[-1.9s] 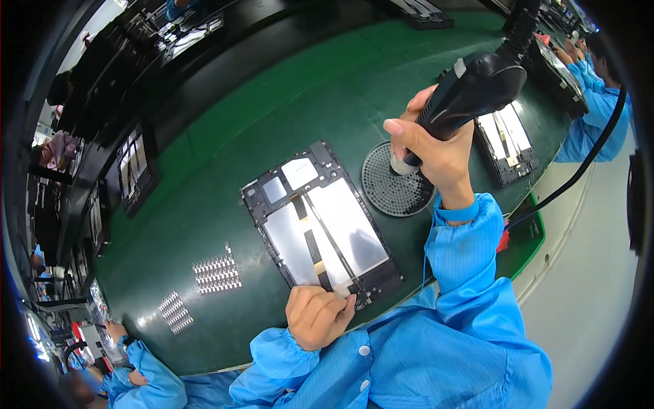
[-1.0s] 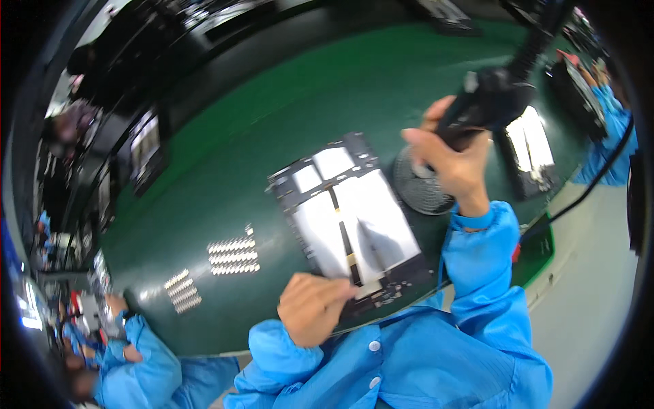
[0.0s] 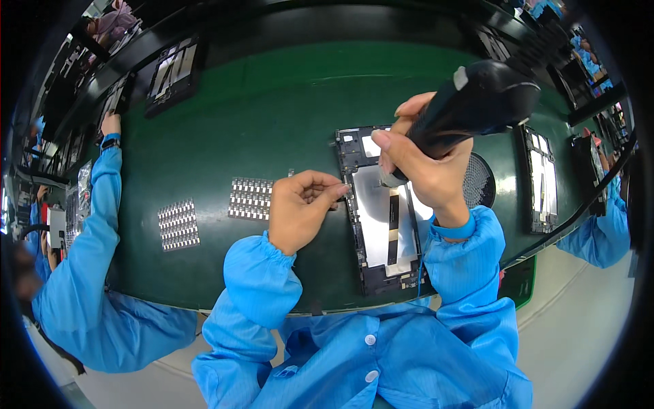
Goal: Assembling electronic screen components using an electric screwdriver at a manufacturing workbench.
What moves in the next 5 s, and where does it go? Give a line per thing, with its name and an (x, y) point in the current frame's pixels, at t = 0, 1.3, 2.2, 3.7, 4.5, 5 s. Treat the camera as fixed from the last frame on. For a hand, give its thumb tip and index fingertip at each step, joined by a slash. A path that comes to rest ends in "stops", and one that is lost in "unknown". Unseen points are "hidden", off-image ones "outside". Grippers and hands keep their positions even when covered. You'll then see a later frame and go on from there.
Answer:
black electric screwdriver: (462, 112) (430, 142) (552, 147) (522, 127) (437, 93) (431, 95)
sheet of small metal brackets: (252, 198) (252, 198) (269, 203) (241, 196) stops
left hand: (344, 187)/(340, 184) (344, 185)/(336, 184) (292, 188)/(286, 175) (333, 182)/(335, 173) (287, 156)/(285, 151) (284, 159)/(286, 150)
right hand: (376, 138)/(396, 110) (326, 174)/(351, 144) (506, 145)/(518, 117) (445, 128)/(473, 110) (352, 125)/(371, 100) (345, 131)/(370, 108)

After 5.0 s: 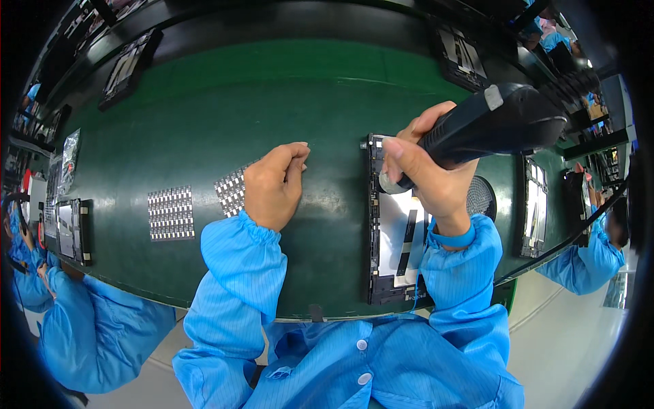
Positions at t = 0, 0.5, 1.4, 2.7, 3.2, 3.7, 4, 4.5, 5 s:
black electric screwdriver: (478, 128) (479, 133) (470, 190) (459, 170) (555, 188) (550, 190) (543, 185) (547, 192) (519, 149)
tablet screen assembly: (406, 220) (406, 220) (327, 46) (227, 37) stops
tablet screen assembly: (462, 56) (462, 56) (462, 56) (439, 107) (405, 200) (399, 193) (407, 191) (396, 197) (396, 197)
left hand: (301, 158)/(304, 149) (306, 166)/(316, 155) (315, 90)/(315, 66) (371, 135)/(375, 105) (357, 283)/(373, 264) (370, 285)/(387, 260) (375, 277)/(390, 269) (343, 229)/(348, 223) (348, 176)/(344, 173)
right hand: (388, 144)/(417, 125) (377, 153)/(410, 132) (433, 208)/(442, 191) (451, 210)/(462, 179) (521, 173)/(529, 172) (513, 175)/(524, 165) (505, 173)/(518, 166) (511, 178)/(525, 173) (441, 152)/(467, 126)

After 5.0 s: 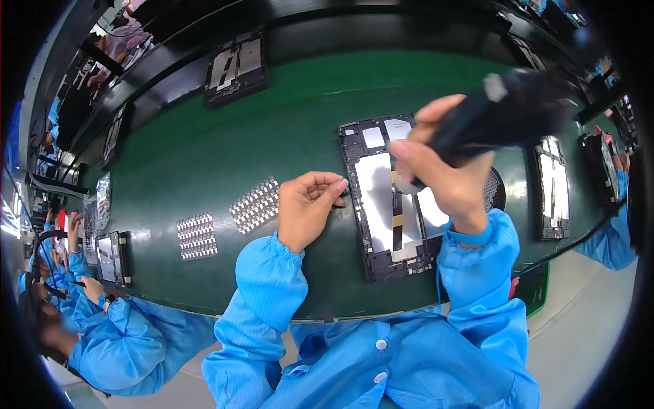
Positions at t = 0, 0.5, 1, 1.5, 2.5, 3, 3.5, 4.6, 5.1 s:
black electric screwdriver: (485, 123) (459, 110) (434, 102) (409, 100) (447, 109) (555, 178) (560, 166) (537, 151) (444, 85)
sheet of small metal brackets: (255, 204) (255, 204) (255, 204) (255, 204) (272, 214) (305, 206) (299, 206) (302, 213) (287, 191)
left hand: (342, 184)/(340, 182) (354, 180)/(352, 179) (357, 176)/(350, 175) (357, 176)/(352, 179) (262, 222)/(243, 208) (290, 202)/(287, 198) (275, 207)/(272, 203) (277, 220)/(272, 213) (306, 207)/(311, 189)
right hand: (400, 148)/(423, 114) (381, 136)/(398, 108) (348, 139)/(369, 106) (335, 140)/(354, 110) (360, 137)/(384, 105) (499, 170)/(530, 150) (517, 155)/(533, 151) (486, 149)/(503, 140) (360, 130)/(382, 99)

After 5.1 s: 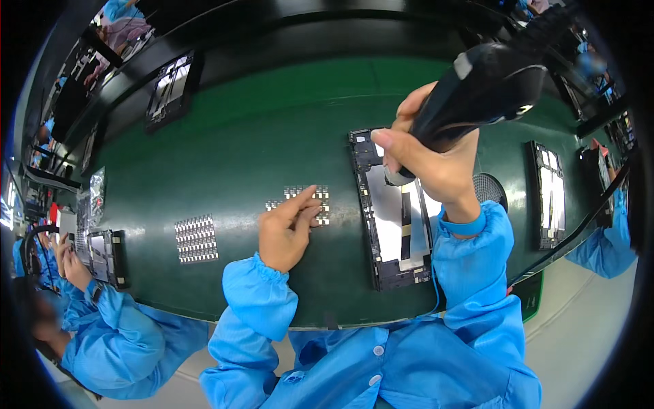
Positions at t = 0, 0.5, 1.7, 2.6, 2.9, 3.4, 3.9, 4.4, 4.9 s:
black electric screwdriver: (468, 102) (451, 98) (429, 110) (444, 107) (515, 151) (512, 175) (431, 186) (432, 182) (483, 145)
tablet screen assembly: (396, 208) (396, 208) (396, 208) (396, 208) (396, 208) (379, 97) (312, 49) stops
tablet screen assembly: (476, 58) (476, 58) (476, 58) (476, 58) (476, 58) (476, 58) (476, 58) (468, 52) (432, 111)
left hand: (312, 212)/(318, 194) (317, 225)/(328, 211) (312, 213)/(318, 204) (311, 214)/(321, 207) (340, 228)/(336, 211) (366, 156)/(366, 130) (412, 92)/(404, 71) (431, 70)/(449, 46) (368, 174)/(397, 146)
right hand: (382, 139)/(406, 110) (373, 133)/(392, 110) (346, 147)/(370, 121) (473, 108)/(383, 83) (568, 180)/(467, 114) (533, 192)/(461, 168) (439, 213)/(426, 189) (443, 206)/(428, 185) (501, 167)/(461, 162)

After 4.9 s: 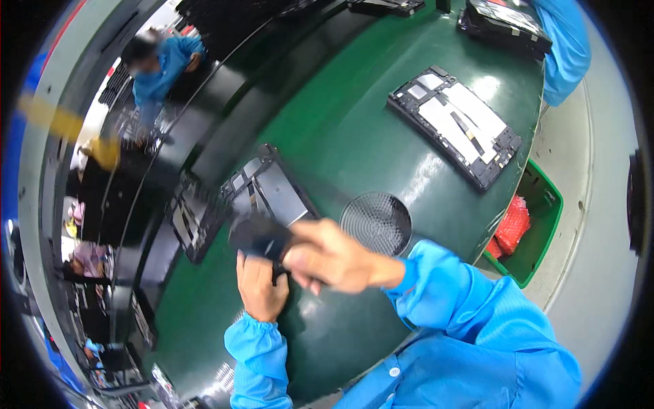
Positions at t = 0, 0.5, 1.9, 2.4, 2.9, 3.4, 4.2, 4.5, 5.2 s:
black electric screwdriver: (268, 241) (363, 148) (363, 150) (220, 271) (209, 285) (202, 289) (203, 305) (205, 287) (363, 131)
tablet screen assembly: (268, 199) (312, 285) stops
left hand: (278, 277)/(273, 247) (357, 353)/(347, 344) (280, 340)/(275, 336) (277, 299)/(276, 296) (279, 291)/(275, 289) (277, 293)/(279, 292) (278, 291)/(280, 291) (279, 296)/(280, 296) (248, 325)/(239, 321)
right hand: (282, 255)/(276, 260) (384, 140)/(330, 161) (379, 145)/(332, 153) (232, 293)/(213, 269) (209, 307)/(210, 283) (202, 307)/(203, 286) (207, 332)/(213, 302) (209, 307)/(206, 280) (386, 115)/(333, 132)

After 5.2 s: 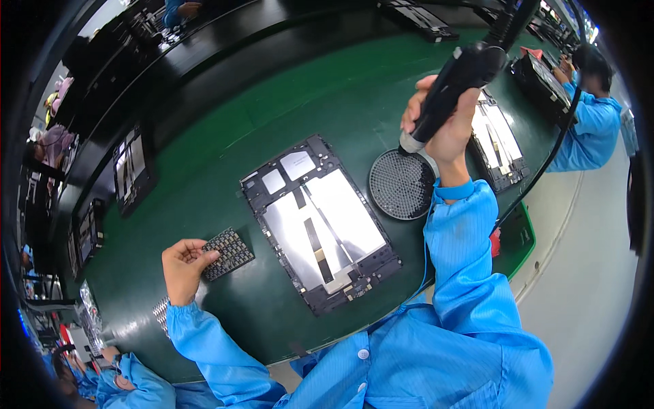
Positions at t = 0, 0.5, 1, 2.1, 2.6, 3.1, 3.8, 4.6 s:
black electric screwdriver: (450, 94) (438, 92) (436, 89) (254, 138) (255, 140) (241, 161) (387, 114) (326, 212)
tablet screen assembly: (320, 225) (320, 225) (320, 225) (320, 225) (320, 225) (320, 225) (327, 216) (220, 88)
sheet of small metal brackets: (226, 255) (223, 248) (206, 253) (206, 253) (206, 253) (206, 253) (206, 253) hidden
left hand: (216, 255)/(206, 247) (210, 242)/(202, 244) (285, 263)/(279, 256) (228, 231)/(228, 228) (217, 236)/(218, 228) (207, 243)/(211, 231) (356, 306)/(347, 283) (224, 118)/(218, 106)
right hand: (479, 91)/(417, 84) (463, 89)/(404, 89) (489, 94)/(387, 80) (289, 124)/(221, 152) (290, 128)/(224, 153) (265, 176)/(221, 178) (305, 161)/(326, 113) (320, 247)/(331, 220)

